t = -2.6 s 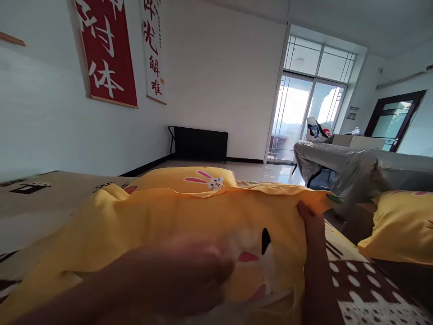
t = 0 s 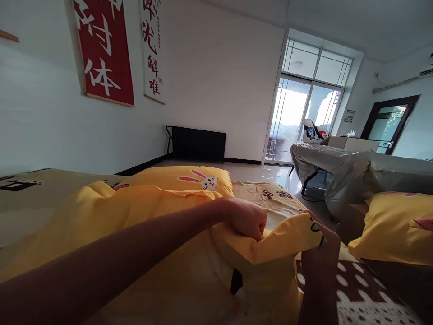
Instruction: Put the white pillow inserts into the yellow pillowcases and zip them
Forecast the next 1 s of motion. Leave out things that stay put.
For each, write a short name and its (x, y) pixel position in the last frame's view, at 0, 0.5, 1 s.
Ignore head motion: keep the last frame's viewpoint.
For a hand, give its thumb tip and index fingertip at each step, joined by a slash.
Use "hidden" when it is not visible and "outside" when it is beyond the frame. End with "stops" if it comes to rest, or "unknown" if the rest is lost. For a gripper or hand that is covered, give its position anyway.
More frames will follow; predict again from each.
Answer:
left hand: (256, 243)/(253, 244) (269, 210)/(265, 212) (273, 206)/(267, 216)
right hand: (294, 228)/(304, 246) (304, 224)/(307, 235) (278, 218)/(276, 224)

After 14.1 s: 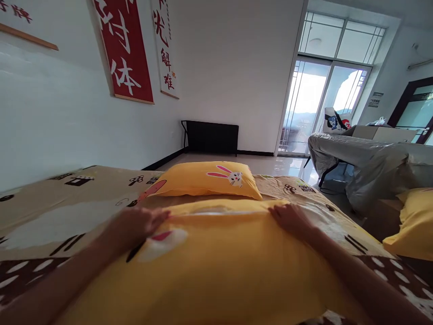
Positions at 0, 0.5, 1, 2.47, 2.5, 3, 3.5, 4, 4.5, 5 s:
yellow rabbit pillowcase: (220, 264) (223, 270) (226, 252) (234, 221) (234, 221) (233, 220) (251, 254) (252, 260) (250, 257) (246, 258)
white pillow insert: (213, 214) (220, 236) (208, 239) (206, 247) (206, 246) (206, 246) (204, 243) (205, 244) (202, 246) (198, 248)
left hand: (166, 219)/(164, 218) (176, 235)/(164, 253) (307, 270)/(293, 265) (278, 245)/(280, 239) (278, 245)/(280, 240) (278, 245)/(281, 235) (276, 230)/(279, 219) (281, 233)/(287, 220) (275, 222)/(278, 214) (272, 219)/(272, 214)
right hand: (269, 211)/(274, 219) (268, 236)/(277, 248) (245, 227)/(249, 231) (278, 212)/(277, 216) (277, 211)/(277, 215) (287, 217)/(277, 208) (280, 210)/(278, 209) (293, 212)/(285, 209) (285, 211)/(279, 207) (288, 212)/(279, 205)

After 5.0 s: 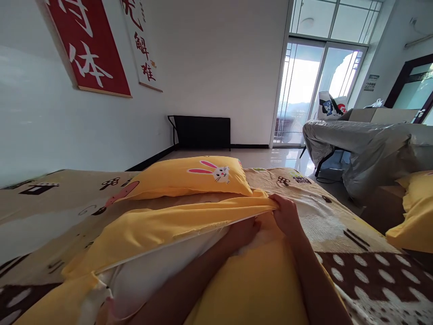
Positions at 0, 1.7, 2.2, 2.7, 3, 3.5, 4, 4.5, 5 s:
yellow rabbit pillowcase: (223, 275) (225, 290) (228, 293) (224, 298) stops
white pillow insert: (166, 264) hidden (175, 265) (174, 267) stops
right hand: (277, 211)/(265, 204) (280, 211)/(269, 202) (283, 208)/(273, 199) (285, 208)/(275, 200) (283, 208)/(274, 201) (281, 210)/(271, 202) (281, 210)/(272, 201) (282, 210)/(272, 200) (279, 213)/(273, 211)

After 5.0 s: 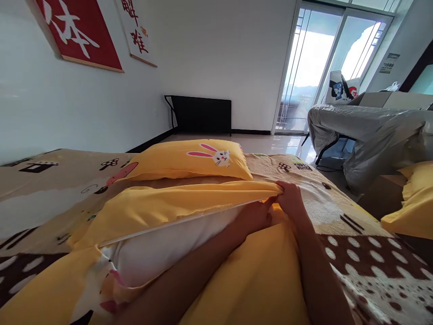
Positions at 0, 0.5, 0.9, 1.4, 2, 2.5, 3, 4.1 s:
yellow rabbit pillowcase: (220, 273) (219, 273) (221, 272) (221, 273) (221, 275) (223, 278) (224, 281) (225, 276)
left hand: (267, 215)/(275, 197) (269, 209)/(268, 213) (269, 208)/(278, 208) (267, 205)/(273, 202) (269, 204)/(270, 202) (265, 203)/(254, 202) (264, 201)/(256, 198) (267, 208)/(268, 204)
right hand: (278, 197)/(271, 195) (277, 195)/(272, 189) (275, 197)/(271, 196) (274, 196)/(269, 197) (273, 196)/(267, 198) (264, 197)/(264, 200) (261, 197)/(261, 202) unknown

